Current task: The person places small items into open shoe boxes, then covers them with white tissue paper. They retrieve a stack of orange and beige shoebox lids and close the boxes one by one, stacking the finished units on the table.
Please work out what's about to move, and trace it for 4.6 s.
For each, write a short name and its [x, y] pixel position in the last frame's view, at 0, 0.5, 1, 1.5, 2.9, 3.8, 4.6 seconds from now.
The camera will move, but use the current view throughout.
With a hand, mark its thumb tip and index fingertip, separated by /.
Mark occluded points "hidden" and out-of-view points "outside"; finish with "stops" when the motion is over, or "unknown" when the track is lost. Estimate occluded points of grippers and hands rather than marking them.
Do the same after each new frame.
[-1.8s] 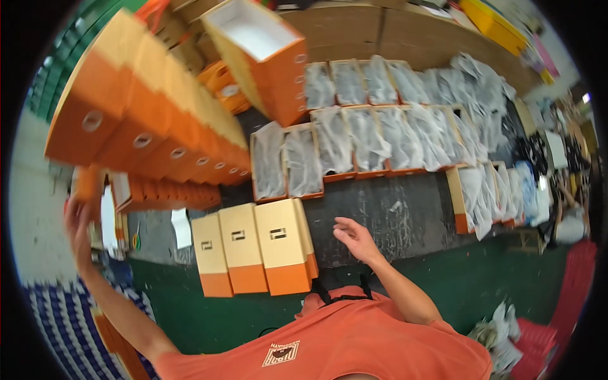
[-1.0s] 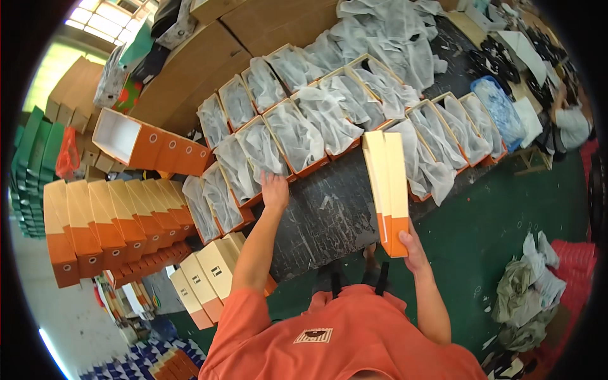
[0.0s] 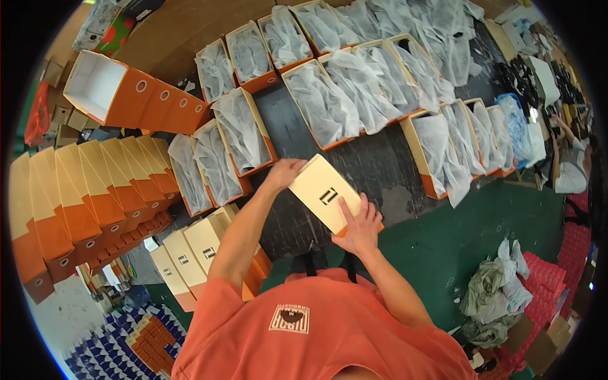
shoe box with tissue paper: [319, 104] [342, 147] hidden hidden hidden hidden hidden
shoe box with tissue paper: [433, 155] [433, 155] [433, 155] [433, 155] [414, 169] hidden hidden
orange and beige shoebox lid: [331, 198] [274, 228] stops
orange and beige shoebox lid: [335, 195] [400, 187] [371, 198] [332, 200] [317, 206] stops
orange and beige shoebox lid: hidden hidden hidden hidden [435, 187] [401, 183] [397, 187]
orange and beige shoebox lid: hidden hidden hidden hidden [464, 196] [431, 196] [451, 177]
left hand: [302, 166]/[301, 168] [352, 183]/[356, 176] [357, 149]/[352, 155] [129, 266]/[106, 269] [408, 190]/[397, 177] [413, 133]/[406, 124] [440, 133]/[433, 136]
right hand: [337, 235]/[343, 199] [380, 225]/[411, 193] [361, 224]/[376, 186] [330, 221]/[337, 182] [450, 233]/[470, 210] [427, 238]/[450, 202] [442, 199]/[460, 168]

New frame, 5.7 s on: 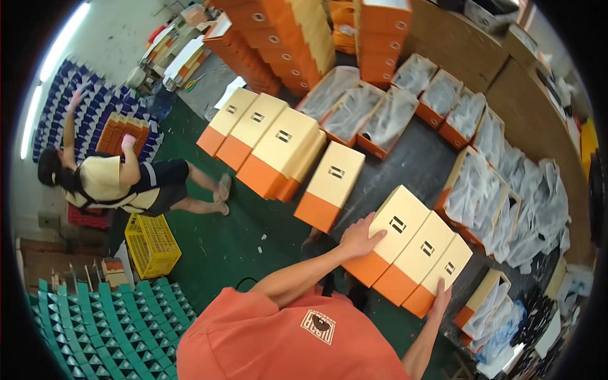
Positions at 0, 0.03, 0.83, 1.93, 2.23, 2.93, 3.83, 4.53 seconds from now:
shoe box with tissue paper: [388, 122] [388, 122] [388, 122] [388, 122] [386, 126] [402, 225] hidden hidden
orange and beige shoebox lid: [330, 186] [330, 186] [330, 186] [330, 186] [330, 186] [330, 186] [330, 186] [338, 196]
orange and beige shoebox lid: [388, 234] [384, 230] [214, 107] stops
orange and beige shoebox lid: [416, 258] [413, 255] [234, 120] stops
orange and beige shoebox lid: [440, 275] [438, 272] [264, 137] stops
orange and beige shoebox lid: hidden hidden hidden [445, 217] [449, 249] [404, 223] [392, 212] [390, 215]
orange and beige shoebox lid: hidden hidden hidden [464, 228] [465, 259] [414, 220] [445, 239] [427, 219]
left hand: [384, 227]/[370, 208] [377, 224]/[363, 203] [222, 67]/[214, 50] [404, 244]/[418, 237] [381, 166]/[383, 164] [407, 187]/[401, 188] [450, 201]/[439, 201] [329, 206]/[314, 189]
right hand: [442, 275]/[447, 269] [440, 273]/[445, 266] [312, 173]/[326, 167] [435, 263]/[428, 247] [433, 290]/[436, 274] [385, 249]/[413, 230] [416, 252]/[447, 240] [428, 227]/[436, 224]

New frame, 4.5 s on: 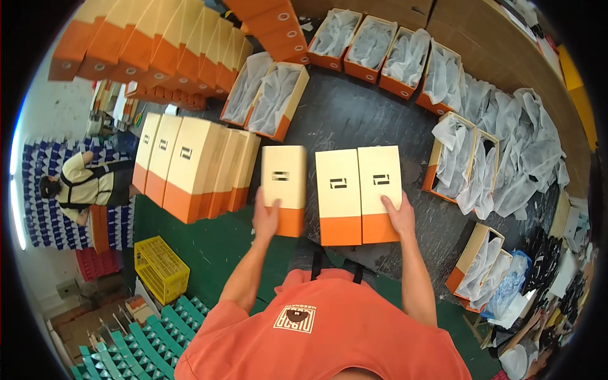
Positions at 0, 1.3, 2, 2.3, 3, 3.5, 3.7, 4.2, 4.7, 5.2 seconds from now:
shoe box with tissue paper: [277, 100] [277, 100] [277, 100] [277, 100] [337, 156] [334, 173] hidden hidden hidden hidden
shoe box with tissue paper: [406, 62] [406, 62] [406, 62] [406, 62] [406, 62] [406, 62] [402, 56] [384, 152] hidden hidden
orange and beige shoebox lid: [283, 190] [125, 147] stops
orange and beige shoebox lid: [339, 197] [138, 159] stops
orange and beige shoebox lid: [380, 193] [161, 169] stops
orange and beige shoebox lid: hidden [170, 46] [195, 114] [355, 154] [356, 214] [331, 186] [306, 175] stops
orange and beige shoebox lid: hidden hidden [218, 100] [370, 154] [364, 211] [341, 183] [383, 177] [381, 207] [380, 170] [339, 167]
left hand: [279, 202]/[261, 189] [141, 95]/[137, 85] [189, 248]/[180, 238] [302, 189]/[302, 167] [317, 136]/[318, 132] [342, 128]/[342, 120] [388, 95]/[394, 76] [378, 126]/[374, 127] [371, 122]/[370, 106] [117, 105]/[114, 98]
right hand: [387, 198]/[399, 189] [233, 183]/[257, 168] [263, 212]/[242, 169] [355, 201]/[373, 174] [362, 250]/[383, 218] [339, 221]/[361, 188] [356, 211]/[401, 180] [368, 228]/[398, 205] [361, 192]/[387, 161] [324, 192]/[354, 164]

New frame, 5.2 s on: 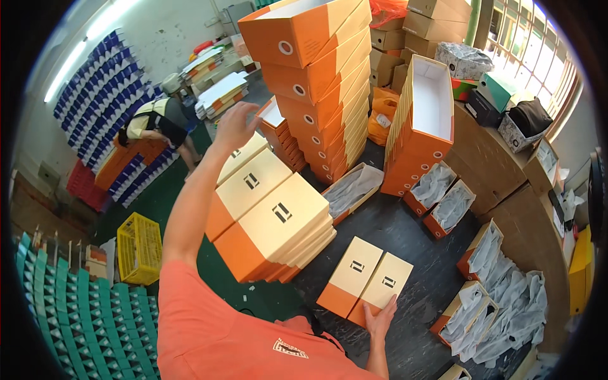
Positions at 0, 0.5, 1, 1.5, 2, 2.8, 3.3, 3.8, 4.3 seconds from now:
shoe box with tissue paper: [459, 313] [459, 313] [459, 313] [459, 313] [430, 339] [413, 340] hidden hidden hidden
shoe box with tissue paper: [478, 325] [478, 325] [478, 325] [478, 325] [478, 325] [478, 325] [452, 346] hidden hidden
orange and beige shoebox lid: [382, 290] [381, 292] [372, 285] [371, 282] [371, 282] [371, 282] [371, 282] [371, 282] [367, 290]
orange and beige shoebox lid: hidden [283, 107] [185, 86] [448, 358] [425, 377] [414, 341] [411, 330] stops
orange and beige shoebox lid: hidden hidden [196, 79] [443, 368] outside [413, 342] [424, 372] [422, 364] [424, 343]
left hand: [259, 118]/[259, 109] [273, 124]/[277, 119] [172, 91]/[177, 80] outside [417, 339]/[428, 324] [438, 316]/[434, 310] [433, 353]/[428, 337] [456, 336]/[451, 333] [367, 303]/[369, 287]
right hand: [366, 306]/[398, 295] [363, 304]/[395, 295] [369, 293]/[381, 283] outside/[424, 366] outside [392, 358]/[423, 351] outside [413, 368]/[443, 362] [416, 347]/[443, 342]

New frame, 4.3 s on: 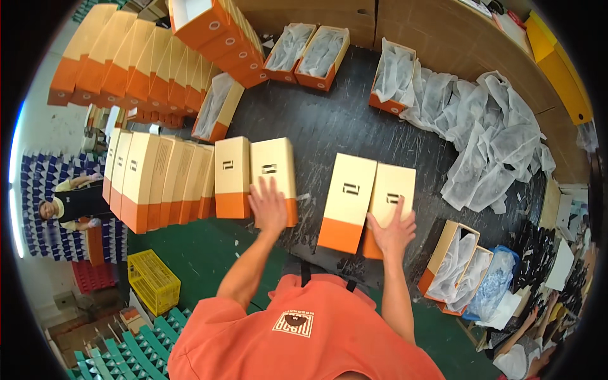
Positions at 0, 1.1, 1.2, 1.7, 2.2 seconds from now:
orange and beige shoebox lid: [273, 180] [86, 165] [92, 161] [105, 157] [105, 157]
orange and beige shoebox lid: [348, 201] [103, 172] [108, 166] [123, 165] [123, 165]
orange and beige shoebox lid: [389, 209] [129, 172] [131, 170] [145, 174] [145, 174]
orange and beige shoebox lid: hidden hidden [130, 85] [130, 85] [90, 87]
left hand: [282, 194]/[274, 177] [81, 190]/[87, 166] [88, 183]/[97, 163] [135, 123]/[134, 111] [77, 104]/[80, 95]
right hand: [372, 217]/[405, 198] [141, 181]/[156, 160] [136, 191]/[148, 165] [233, 196]/[250, 186] [237, 208]/[250, 203]

